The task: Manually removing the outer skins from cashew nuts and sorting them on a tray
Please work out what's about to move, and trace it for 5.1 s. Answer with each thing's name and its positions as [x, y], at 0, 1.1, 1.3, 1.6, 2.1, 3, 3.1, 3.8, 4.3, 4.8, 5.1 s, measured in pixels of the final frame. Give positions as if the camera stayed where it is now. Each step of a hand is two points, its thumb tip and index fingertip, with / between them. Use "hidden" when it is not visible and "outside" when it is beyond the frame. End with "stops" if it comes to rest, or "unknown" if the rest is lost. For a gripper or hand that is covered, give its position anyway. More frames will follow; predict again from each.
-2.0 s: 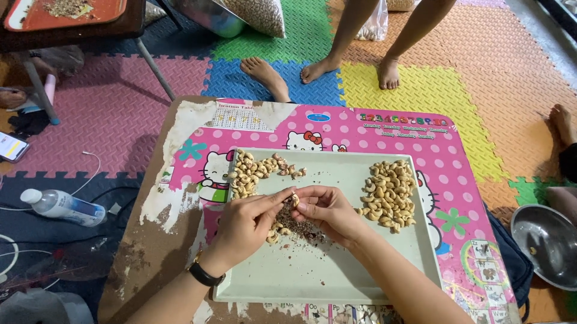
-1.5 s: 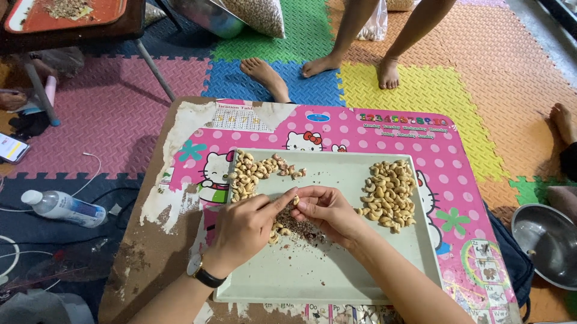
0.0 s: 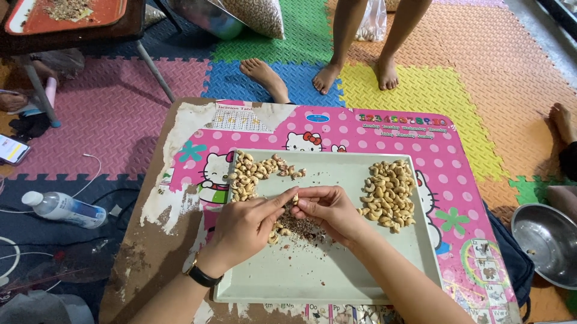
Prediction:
small black-handled knife: hidden hidden hidden [267, 209] [267, 209] [268, 210] [268, 210] [268, 210] [269, 210] [270, 203] [273, 197]
left hand: [276, 211]/[297, 185] [270, 209]/[293, 186] [271, 207]/[293, 188] [275, 203]/[293, 191] [274, 204]/[294, 191] [274, 203]/[293, 191] [276, 205]/[293, 193] [267, 210]/[293, 193] [271, 211]/[294, 190] [275, 201]/[290, 191] [272, 198]/[280, 199]

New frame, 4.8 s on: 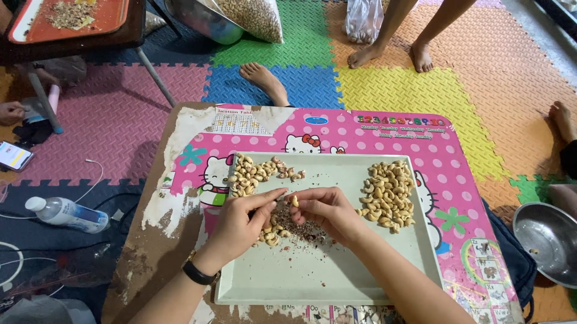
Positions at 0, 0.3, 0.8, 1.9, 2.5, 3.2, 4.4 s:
small black-handled knife: [268, 204] [272, 199] [275, 205] hidden hidden [260, 202] [251, 205]
left hand: [273, 203]/[288, 192] [270, 199]/[279, 200] [278, 210]/[290, 187] [272, 209]/[292, 189] [266, 213]/[294, 194] [269, 206]/[274, 200] [258, 208]/[264, 193]
right hand: [301, 203]/[291, 198] [305, 199]/[293, 194] [301, 202]/[292, 197] [301, 203]/[294, 201] [300, 206]/[294, 202] [290, 224]/[288, 217] [272, 179]/[273, 178]

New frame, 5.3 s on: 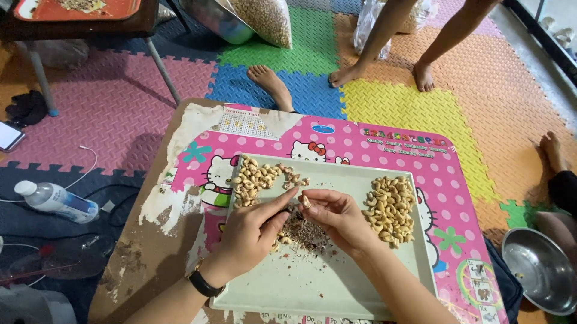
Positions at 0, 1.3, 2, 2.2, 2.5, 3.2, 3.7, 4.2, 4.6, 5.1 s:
small black-handled knife: [280, 212] [280, 218] [284, 216] [285, 212] [277, 202] [275, 202] [267, 205] [281, 219] [288, 219] [288, 220]
left hand: [286, 216]/[299, 185] [280, 221]/[302, 194] [285, 221]/[302, 194] [283, 217]/[299, 189] [276, 211]/[288, 183] [274, 209]/[287, 183] [270, 211]/[283, 182] [280, 218]/[300, 193] [285, 223]/[303, 194] [277, 220]/[299, 194]
right hand: [312, 211]/[305, 194] [315, 210]/[306, 199] [308, 222]/[307, 202] [312, 214]/[309, 197] [377, 205]/[376, 195] [286, 177]/[273, 168] [286, 195]/[281, 180] [306, 220]/[303, 202] [312, 215]/[304, 201] [311, 212]/[304, 205]

